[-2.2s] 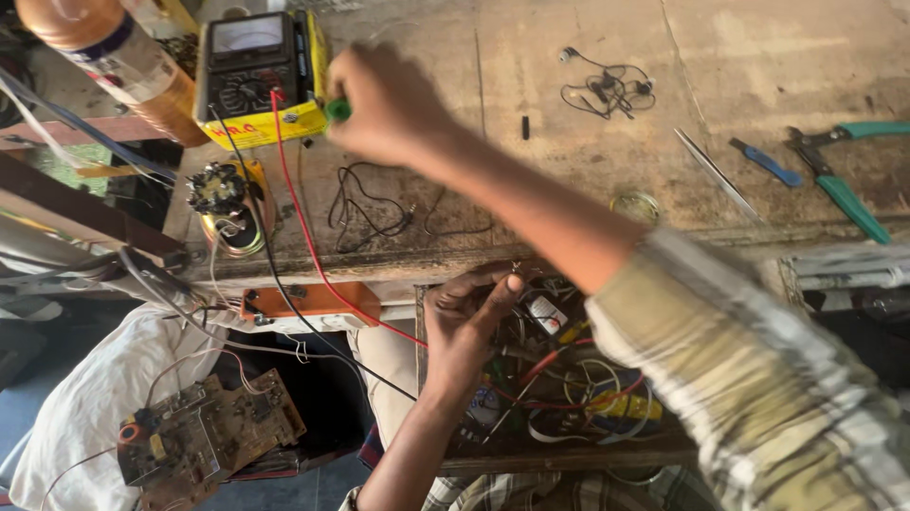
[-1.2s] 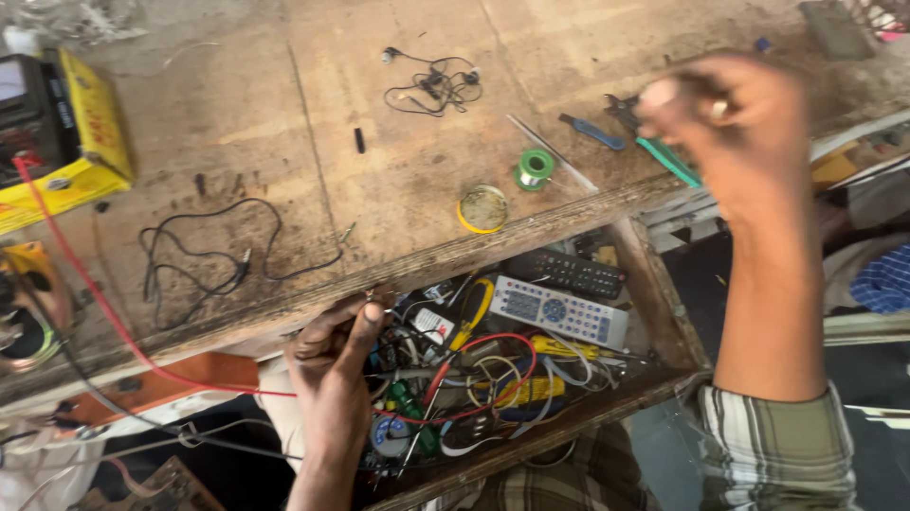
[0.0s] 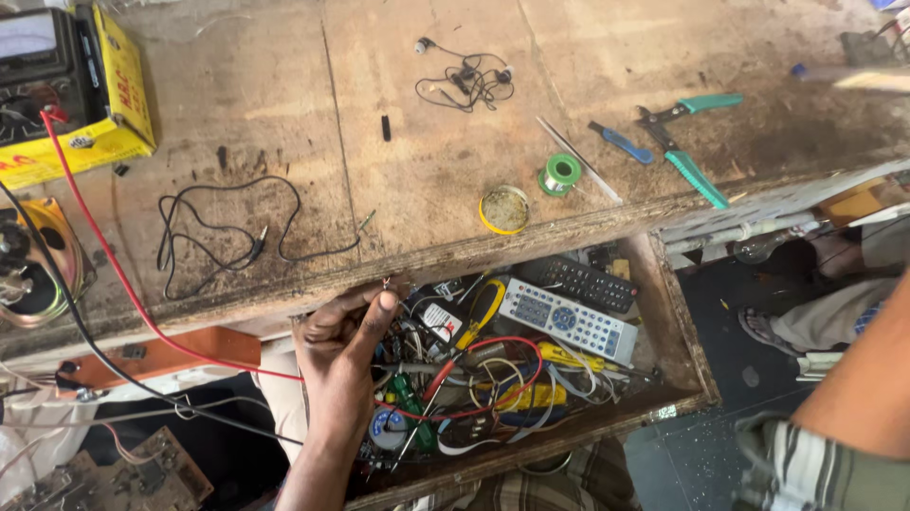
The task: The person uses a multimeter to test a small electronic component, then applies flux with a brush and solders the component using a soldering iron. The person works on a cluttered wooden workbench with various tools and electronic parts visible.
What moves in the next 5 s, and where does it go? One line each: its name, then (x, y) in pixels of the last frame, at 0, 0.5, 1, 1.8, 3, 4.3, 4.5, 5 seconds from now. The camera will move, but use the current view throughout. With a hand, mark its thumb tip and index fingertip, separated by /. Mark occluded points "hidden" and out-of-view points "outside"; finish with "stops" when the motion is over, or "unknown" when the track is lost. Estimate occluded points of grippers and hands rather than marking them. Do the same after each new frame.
black-handled soldering iron: (893, 82) (676, 173) (658, 178) (679, 215) (744, 238) (593, 254) (585, 250) (532, 275)
right hand: outside (733, 157)/(729, 179) (718, 177)/(710, 169) (740, 235)/(728, 214) (796, 244)/(789, 247) (648, 291)/(657, 247) (642, 285)/(663, 257) (580, 286)/(584, 278)

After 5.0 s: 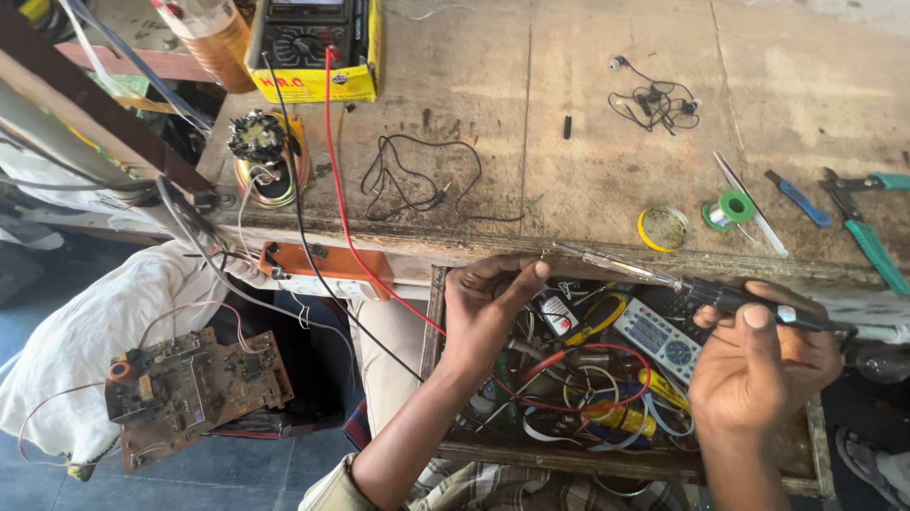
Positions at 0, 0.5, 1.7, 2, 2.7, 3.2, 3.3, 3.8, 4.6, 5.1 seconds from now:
right hand: (754, 312)/(759, 307) (745, 309)/(748, 296) (743, 305)/(749, 294) (744, 306)/(748, 295) stops

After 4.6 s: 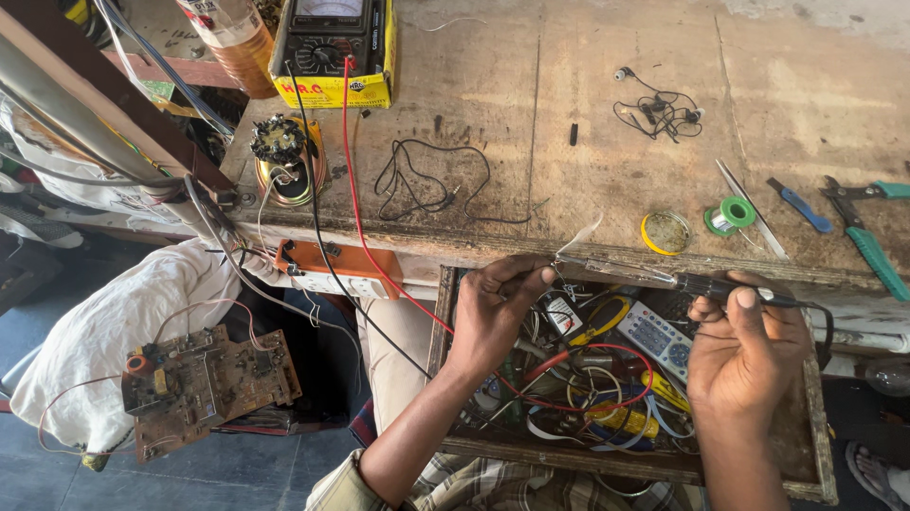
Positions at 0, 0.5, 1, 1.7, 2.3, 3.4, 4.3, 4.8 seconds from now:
right hand: (745, 295)/(740, 285) (747, 295)/(743, 288) (747, 298)/(739, 287) (749, 296)/(743, 287) (739, 297)/(738, 288) (743, 299)/(739, 289) (743, 297)/(735, 288) (755, 293)/(756, 298)

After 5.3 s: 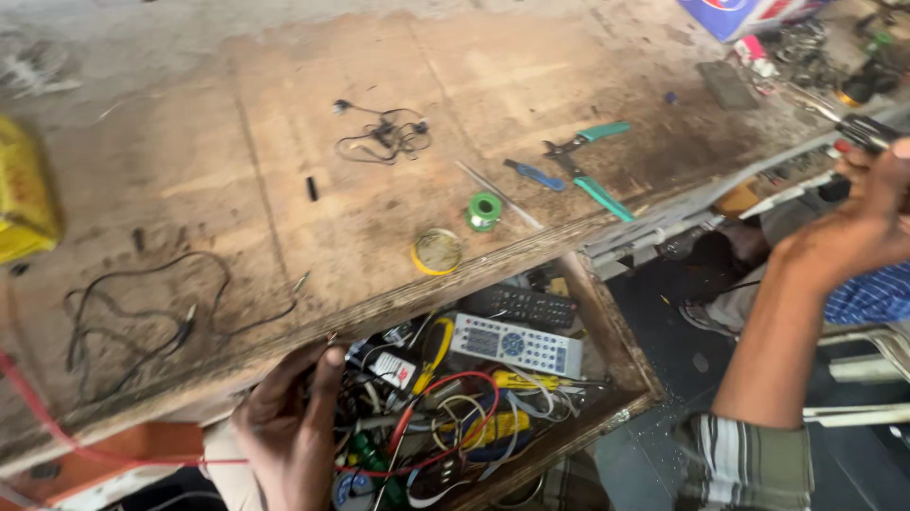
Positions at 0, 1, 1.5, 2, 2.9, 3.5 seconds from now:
small metal electronic component: (333, 339) (344, 332) (329, 333) (340, 325) (353, 317) (362, 312)
metal tweezers: (499, 194) (499, 194) (499, 194) (499, 194) (510, 167) (487, 298)
left hand: (334, 358)/(324, 345) (348, 350)/(342, 338) (333, 353)/(326, 342) (344, 344)/(340, 335) (403, 296)/(398, 285) (369, 327)/(366, 320)

